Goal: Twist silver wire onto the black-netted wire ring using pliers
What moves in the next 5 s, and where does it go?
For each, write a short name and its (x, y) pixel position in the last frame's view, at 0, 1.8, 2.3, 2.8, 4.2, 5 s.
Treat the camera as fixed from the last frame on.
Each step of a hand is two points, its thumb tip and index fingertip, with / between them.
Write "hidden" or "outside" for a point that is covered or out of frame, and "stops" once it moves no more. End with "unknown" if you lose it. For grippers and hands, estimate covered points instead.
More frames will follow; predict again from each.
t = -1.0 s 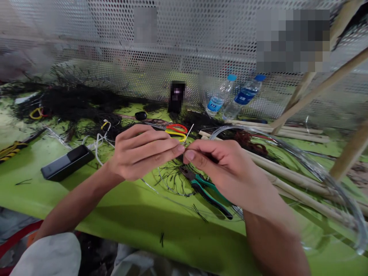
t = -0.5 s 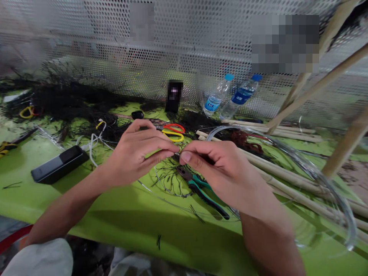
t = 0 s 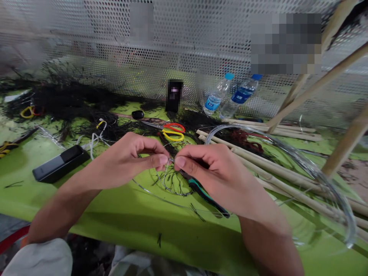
right hand: (170, 159)/(179, 175) (176, 158)/(181, 177) (178, 159)/(185, 178) (177, 159)/(183, 179) (180, 160)/(185, 179) (179, 162)/(185, 182)

